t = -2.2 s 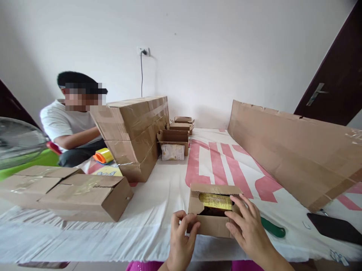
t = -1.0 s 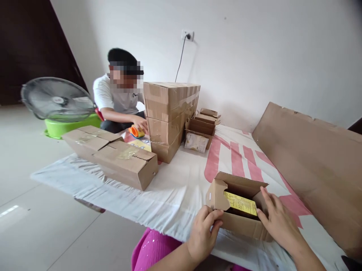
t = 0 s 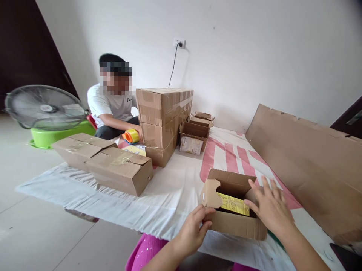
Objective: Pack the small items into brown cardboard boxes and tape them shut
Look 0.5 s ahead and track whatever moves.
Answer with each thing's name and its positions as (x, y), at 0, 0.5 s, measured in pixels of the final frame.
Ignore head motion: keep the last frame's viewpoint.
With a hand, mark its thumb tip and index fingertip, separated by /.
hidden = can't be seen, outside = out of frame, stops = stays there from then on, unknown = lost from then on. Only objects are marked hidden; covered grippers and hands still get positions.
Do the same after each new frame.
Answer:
small brown cardboard box with open flaps: (234, 205) (232, 212)
left hand: (208, 221)/(215, 212) (197, 204)/(200, 199)
right hand: (244, 199)/(248, 181) (234, 201)/(234, 181)

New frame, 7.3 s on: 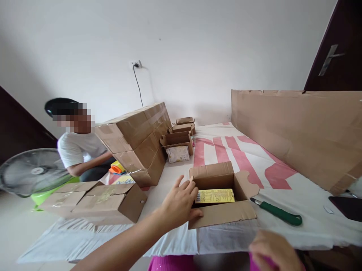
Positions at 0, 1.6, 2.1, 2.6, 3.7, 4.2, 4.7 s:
small brown cardboard box with open flaps: (222, 197) (224, 193) (202, 166) (172, 166) stops
yellow snack box: (215, 196) (269, 203) (263, 215) (257, 230) (223, 194) (203, 184) (174, 169)
left hand: (205, 214)/(200, 197) (197, 194)/(197, 193) (180, 160)/(179, 158) (192, 173)/(190, 168) (215, 192)/(207, 179) (204, 204)/(200, 199) (212, 205)/(209, 207)
right hand: (253, 248)/(247, 248) (294, 207)/(286, 197) unknown

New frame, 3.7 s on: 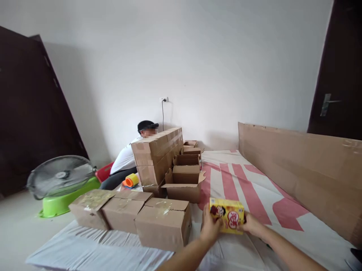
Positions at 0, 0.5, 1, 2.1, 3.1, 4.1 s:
yellow snack box: (227, 216) (209, 205) (185, 185) stops
small brown cardboard box with clear tape: (164, 223) (164, 223) (164, 223) (164, 223) (164, 223) (205, 214)
left hand: (220, 217)/(213, 202) (208, 229)/(205, 223) (216, 232)/(213, 233) (207, 225)/(210, 236) (102, 201)/(100, 203) (175, 225)/(173, 215)
right hand: (235, 223)/(233, 211) (219, 215)/(218, 208) (196, 205)/(198, 200) (187, 209)/(183, 200) (203, 254)/(204, 232) (221, 233)/(225, 215)

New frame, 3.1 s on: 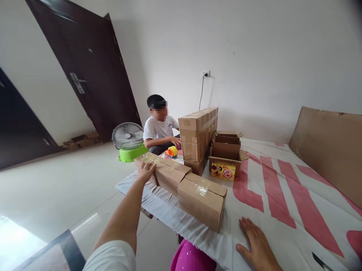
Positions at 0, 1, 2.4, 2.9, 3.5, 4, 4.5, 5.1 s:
small brown cardboard box with clear tape: (202, 199) (244, 207) (278, 238) (283, 241) (283, 240) (280, 241) (284, 242) (289, 246)
green utility knife: (324, 263) (324, 263) (324, 263) (324, 263) (336, 228) (269, 217) (308, 236) outside
left hand: (154, 163)/(152, 164) (214, 206)/(212, 196) (251, 225)/(245, 215) (251, 227)/(245, 212) (253, 227)/(248, 212) (252, 227)/(247, 212) (253, 228)/(249, 213) (255, 229)/(253, 213)
right hand: (238, 242)/(239, 221) (266, 235)/(270, 218) (302, 241)/(291, 234) (344, 252)/(337, 249) (349, 243)/(332, 221) (284, 220)/(261, 207) (343, 244)/(298, 227) outside

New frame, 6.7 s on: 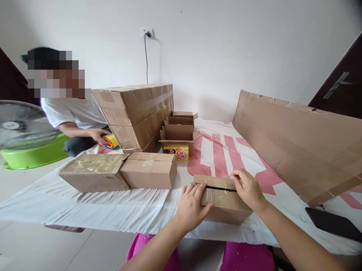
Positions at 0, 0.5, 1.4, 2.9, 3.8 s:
right hand: (235, 175)/(232, 177) (226, 186)/(220, 188) (221, 184)/(220, 189) (223, 179)/(220, 186) (227, 181)/(227, 180)

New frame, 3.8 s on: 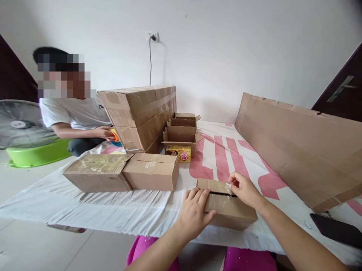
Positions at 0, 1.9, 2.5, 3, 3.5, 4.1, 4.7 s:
small brown cardboard box with clear tape: (225, 203) (224, 208) (220, 207) (223, 205) (218, 205) (221, 205) (223, 208)
small white sticker: hidden hidden hidden hidden (206, 233) (310, 227) (313, 225)
left hand: (214, 210)/(211, 190) (209, 244)/(216, 234) (190, 201)/(192, 196) (193, 194)/(196, 194) (196, 233)/(203, 233) (213, 240)/(219, 245) (217, 218)/(227, 216)

